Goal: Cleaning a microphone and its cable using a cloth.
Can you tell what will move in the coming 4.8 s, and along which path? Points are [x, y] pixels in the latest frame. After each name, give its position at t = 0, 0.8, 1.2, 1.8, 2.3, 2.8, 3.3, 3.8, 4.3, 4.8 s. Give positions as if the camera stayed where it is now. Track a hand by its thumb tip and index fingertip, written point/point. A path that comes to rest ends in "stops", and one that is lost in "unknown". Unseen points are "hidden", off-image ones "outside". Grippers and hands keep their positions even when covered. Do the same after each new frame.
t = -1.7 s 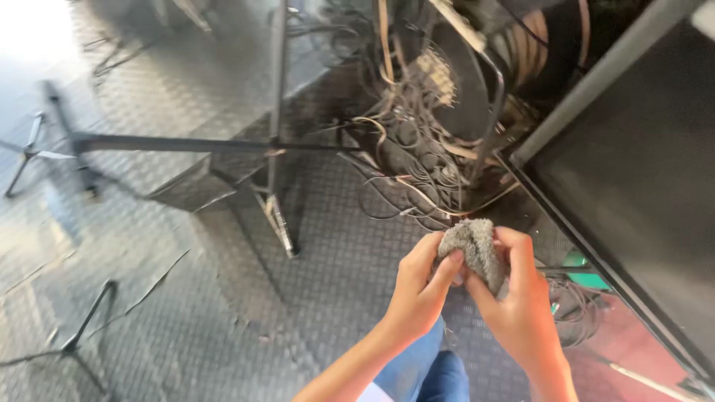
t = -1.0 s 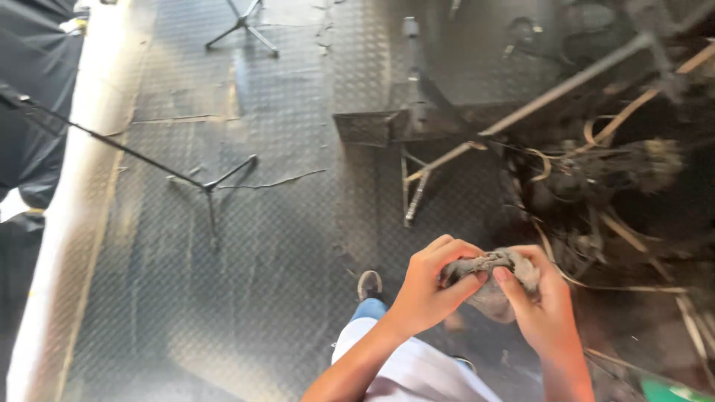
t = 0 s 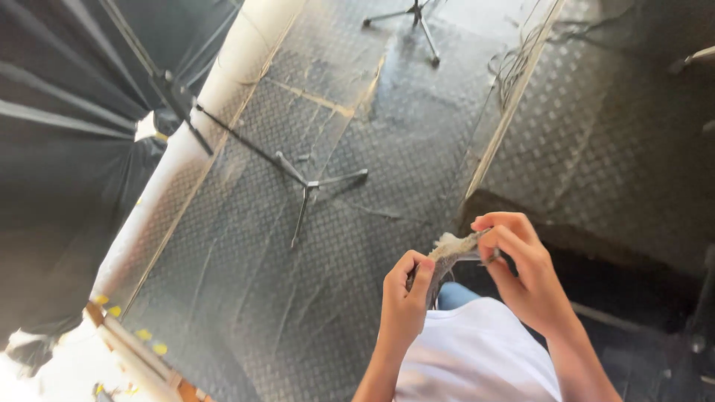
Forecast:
grey cloth: [452, 252] [423, 100] [425, 47] outside outside outside outside outside outside outside
left hand: [429, 265]/[434, 276] [404, 95]/[425, 105] [408, 72]/[431, 63] outside outside outside outside outside outside outside
right hand: [490, 262]/[483, 261] [405, 139]/[407, 122] [420, 71]/[433, 36] outside outside outside outside outside outside outside

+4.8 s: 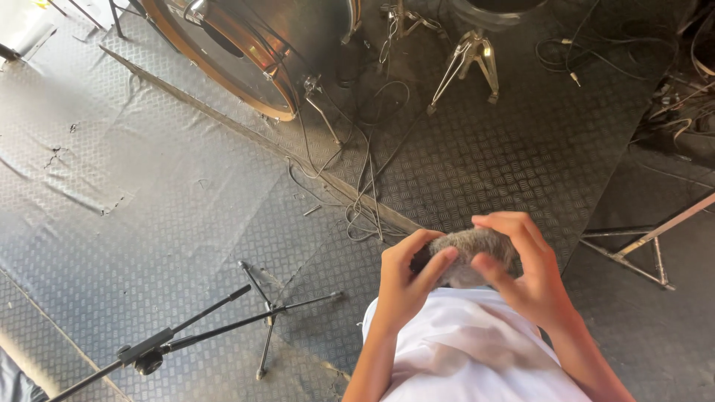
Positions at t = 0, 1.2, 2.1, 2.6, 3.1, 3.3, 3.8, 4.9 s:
grey cloth: [469, 255] [473, 264] [483, 273] [542, 268] [581, 223] [562, 183] [543, 77] outside
left hand: [452, 254]/[448, 244] [478, 291]/[460, 239] [482, 274]/[474, 247] [564, 302]/[520, 218] [586, 242]/[585, 200] [564, 194]/[565, 156] [546, 59]/[536, 32] outside
right hand: [473, 262]/[477, 223] [492, 254]/[488, 241] [497, 268]/[486, 247] [551, 268]/[538, 245] [576, 244]/[568, 200] [558, 196]/[553, 163] [552, 84]/[541, 80] outside

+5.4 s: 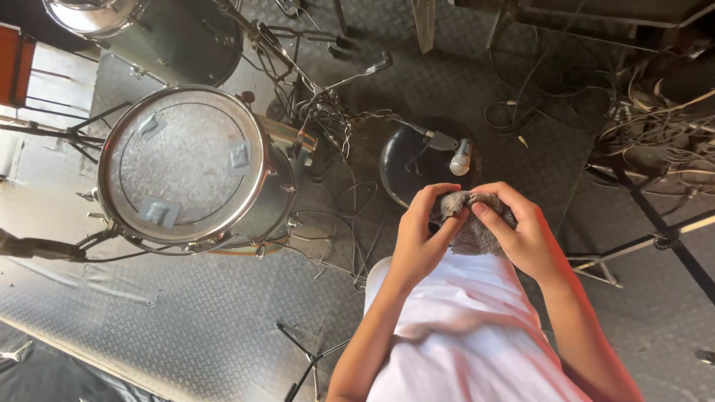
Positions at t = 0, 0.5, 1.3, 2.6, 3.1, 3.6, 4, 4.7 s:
grey cloth: [471, 220] [454, 163] [461, 154] [442, 95] [491, 167] [446, 145] [409, 227] [466, 154]
microphone with mounting clamp: [460, 155] [460, 155] [457, 148] [455, 159] [486, 193] [447, 210] [410, 255] [432, 186]
left hand: [468, 212]/[459, 185] [443, 156]/[434, 156] [454, 160]/[445, 150] [471, 166]/[426, 117] [533, 181]/[473, 129] [480, 242]/[422, 174] [427, 264]/[372, 205] [410, 206]/[414, 182]
right hand: [474, 204]/[465, 196] [461, 155]/[460, 151] [457, 160]/[464, 153] [443, 110]/[424, 78] [521, 180]/[474, 159] [448, 167]/[436, 124] [413, 242]/[383, 207] [445, 204]/[437, 134]

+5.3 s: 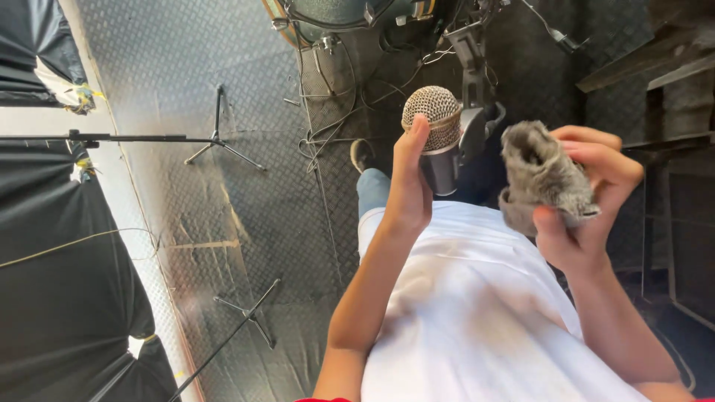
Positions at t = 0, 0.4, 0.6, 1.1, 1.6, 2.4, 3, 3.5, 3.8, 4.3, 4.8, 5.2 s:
grey cloth: [543, 179] [432, 217] [436, 182] [465, 195] [485, 211] [489, 257] [602, 146] [614, 174] [469, 243] [478, 219] [471, 181] [556, 134]
microphone with mounting clamp: [436, 140] [405, 143] [417, 118] [443, 141] [444, 216] [485, 151] [468, 184] [506, 189] [457, 152] [454, 131] [424, 118] [460, 134]
left hand: [418, 122]/[449, 115] [355, 131]/[423, 126] [382, 132]/[444, 129] [430, 147]/[465, 148] [410, 201]/[468, 179] [482, 236]/[486, 176] [498, 212]/[488, 178] [533, 231]/[521, 168] [439, 168]/[467, 117] [434, 140]/[457, 106] [392, 128]/[452, 93] [439, 181]/[358, 94]
right hand: [536, 207]/[576, 151] [437, 238]/[419, 205] [426, 194]/[427, 160] [460, 224]/[458, 162] [431, 255]/[475, 174] [461, 285]/[453, 241] [599, 164]/[607, 90] [588, 175]/[614, 148] [449, 229]/[466, 225] [458, 219]/[469, 188] [448, 193]/[463, 150] [501, 174]/[536, 106]

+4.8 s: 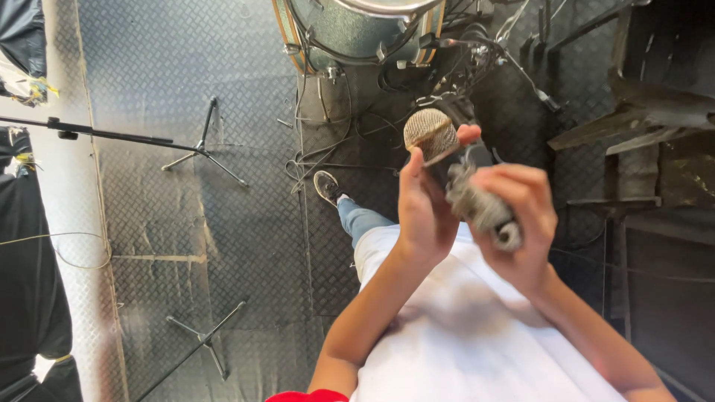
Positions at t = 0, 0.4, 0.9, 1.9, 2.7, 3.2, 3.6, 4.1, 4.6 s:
grey cloth: [483, 205] [556, 172] [475, 223] [524, 194] [517, 252] [536, 248] [544, 258] [577, 260] [616, 239]
microphone with mounting clamp: [437, 147] [472, 164] [436, 203] [475, 184] [487, 221] [499, 224] [549, 209] [580, 207] [578, 184]
left hand: [408, 152]/[464, 129] [462, 199]/[394, 115] [458, 227]/[459, 181] [495, 228]/[474, 151] [466, 243]/[485, 184] [486, 217]/[483, 191] [485, 232]/[490, 166] [531, 286]/[507, 196] [515, 264]/[521, 239]
right hand: [461, 214]/[476, 177] [506, 202]/[540, 147] [445, 229]/[456, 192] [472, 210]/[497, 171] [465, 242]/[481, 183] [472, 240]/[500, 189] [540, 236]/[558, 177] [577, 251]/[587, 174] [615, 214]/[572, 147]

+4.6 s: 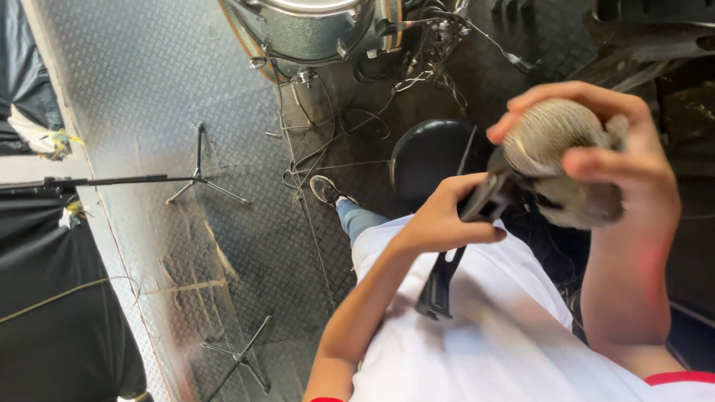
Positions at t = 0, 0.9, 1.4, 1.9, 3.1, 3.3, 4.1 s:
grey cloth: [581, 195] [481, 235] [482, 221] [512, 220] [473, 246] [526, 215] [435, 177]
microphone with mounting clamp: [538, 145] [467, 144] [473, 133] [489, 141] [445, 151] [426, 142] [392, 131]
left hand: [496, 237]/[499, 210] [471, 236]/[465, 204] [476, 222]/[469, 175] [478, 225]/[473, 190] [459, 232]/[455, 186] [447, 244]/[448, 173] [403, 194]/[418, 181]
right hand: [572, 171]/[523, 109] [473, 250]/[452, 225] [463, 212]/[457, 189] [485, 206]/[487, 184] [432, 249]/[434, 236] [516, 204]/[534, 186] [414, 190]/[425, 141]

